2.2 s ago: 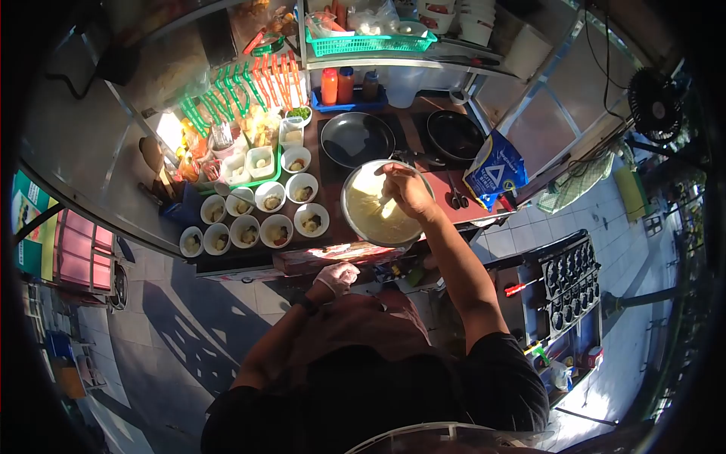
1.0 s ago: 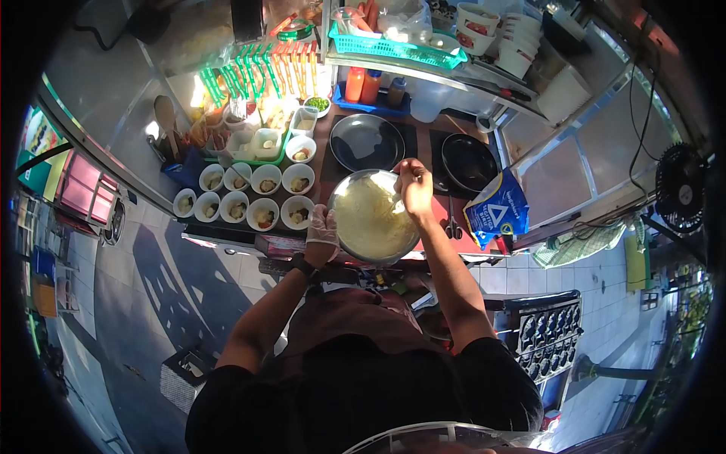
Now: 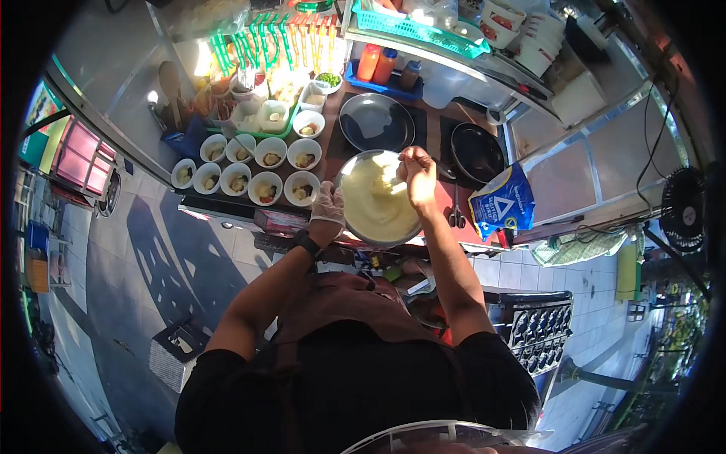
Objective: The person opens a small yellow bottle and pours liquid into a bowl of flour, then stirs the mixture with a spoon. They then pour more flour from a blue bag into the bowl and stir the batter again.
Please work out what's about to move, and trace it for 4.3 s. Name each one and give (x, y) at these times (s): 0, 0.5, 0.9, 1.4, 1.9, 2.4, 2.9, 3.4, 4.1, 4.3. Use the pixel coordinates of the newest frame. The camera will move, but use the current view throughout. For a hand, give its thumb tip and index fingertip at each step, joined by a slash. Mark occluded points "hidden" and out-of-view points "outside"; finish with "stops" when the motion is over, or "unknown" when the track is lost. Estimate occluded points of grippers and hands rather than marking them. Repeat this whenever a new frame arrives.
metal whisk: (394, 180) (387, 183) (399, 183) (396, 185) (417, 193) stops
blue flour bag: (501, 203) (501, 203) (501, 203) (501, 203) (501, 203) (498, 187) (344, 146) (345, 163) (375, 126) (381, 123)
left hand: (338, 191)/(336, 193) (340, 191)/(336, 195) (338, 191)/(337, 193) (338, 192)/(336, 194) (339, 193)/(337, 198) (355, 201)/(353, 197) (305, 166)/(361, 154) (301, 155)/(322, 141) (362, 118)/(359, 116) (376, 118)/(371, 116)
right hand: (408, 150)/(401, 159) (405, 152)/(399, 163) (414, 145)/(408, 155) (417, 145)/(408, 155) (452, 170)/(479, 153) (519, 167)/(524, 166) (407, 130)/(410, 128) (405, 191)/(405, 188) (429, 164)/(433, 155) (435, 170)/(441, 158)

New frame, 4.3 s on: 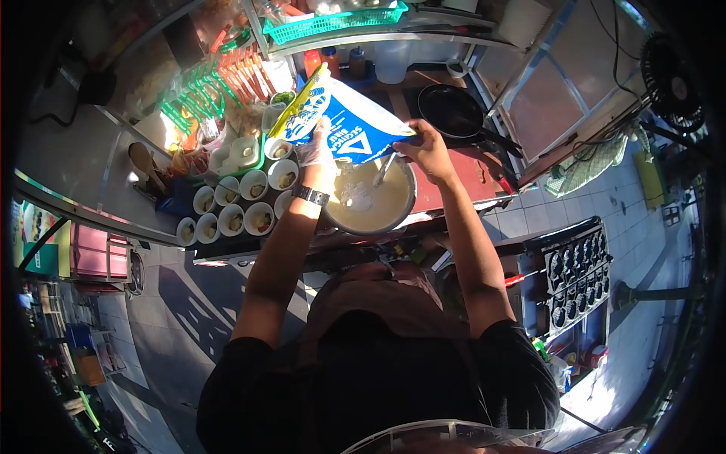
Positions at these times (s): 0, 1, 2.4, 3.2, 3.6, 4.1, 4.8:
blue flour bag: (337, 120) (350, 130) (332, 130) (349, 130) (350, 134) (342, 146) (334, 117)
left hand: (322, 118)/(320, 118) (332, 126)/(327, 122) (312, 127)/(315, 122) (335, 125)/(337, 123) (332, 131)/(334, 130) (318, 146)/(314, 137) (312, 117)/(310, 115)
right hand: (398, 144)/(401, 130) (395, 171)/(397, 165) (369, 165)/(372, 156) (387, 174)/(385, 167) (393, 177)/(389, 164) (396, 185)/(398, 173) (389, 145)/(396, 131)

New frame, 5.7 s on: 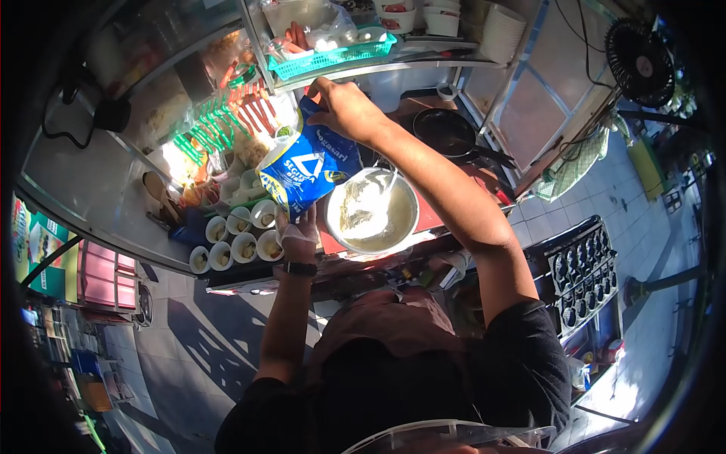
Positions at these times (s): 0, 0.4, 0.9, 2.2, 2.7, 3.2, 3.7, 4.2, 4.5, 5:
metal whisk: (386, 191) (386, 191) (386, 191) (371, 183) (362, 194) (365, 195) (385, 173) (386, 173) (374, 185) (370, 186)
blue flour bag: (309, 162) (312, 200) (455, 176) (476, 164) stops
left hand: (276, 206)/(288, 196) (335, 237)/(333, 226) (396, 262)/(398, 252) (326, 226)/(320, 215) (328, 207)/(324, 192) (329, 213)/(328, 193) (329, 204)/(327, 190) (328, 205)/(325, 191) stops
right hand: (313, 124)/(316, 99) (283, 166)/(265, 159) (478, 129)/(464, 117) (384, 156)/(378, 169) (377, 173)/(373, 185) (366, 178)/(364, 186) (374, 168)/(372, 173) (377, 162)/(375, 168) (375, 166)/(370, 176) (380, 169)/(377, 175)

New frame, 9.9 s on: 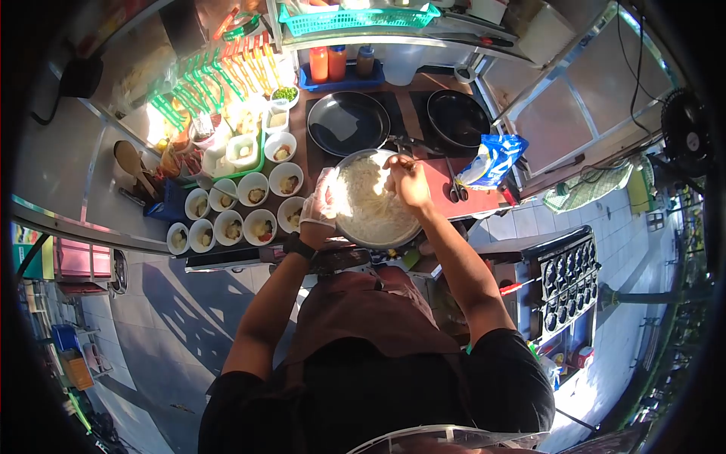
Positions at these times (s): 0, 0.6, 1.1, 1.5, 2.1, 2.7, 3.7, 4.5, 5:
right hand: (391, 159)/(386, 168) (402, 150)/(396, 158) (403, 150)/(397, 162) (386, 162)/(382, 174) (391, 157)/(388, 164) (389, 157)/(386, 165) (407, 142)/(401, 151) (396, 150)/(392, 160) (401, 152)/(397, 160)

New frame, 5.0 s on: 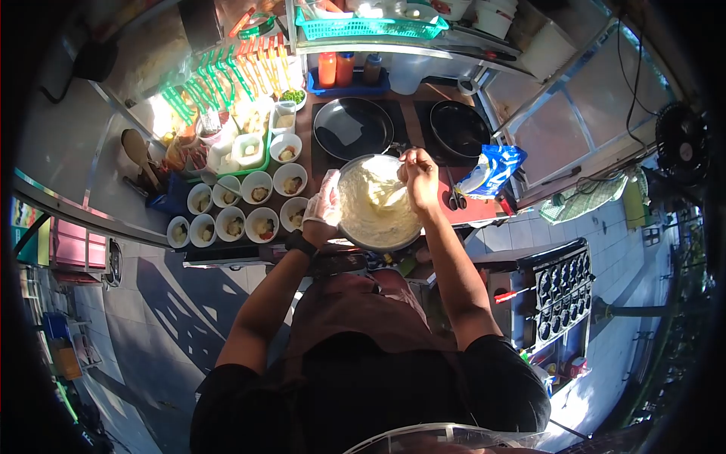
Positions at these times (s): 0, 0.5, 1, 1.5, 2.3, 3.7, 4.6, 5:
metal whisk: (402, 188) (399, 188) (399, 189) (399, 185) (387, 191) (403, 192) (385, 187) (399, 181)
right hand: (405, 157)/(401, 165) (409, 156)/(403, 161) (404, 160)/(402, 164) (407, 154)/(405, 158) (388, 172)/(383, 174) (407, 156)/(403, 165) (386, 166)/(385, 170) (407, 149)/(401, 157)

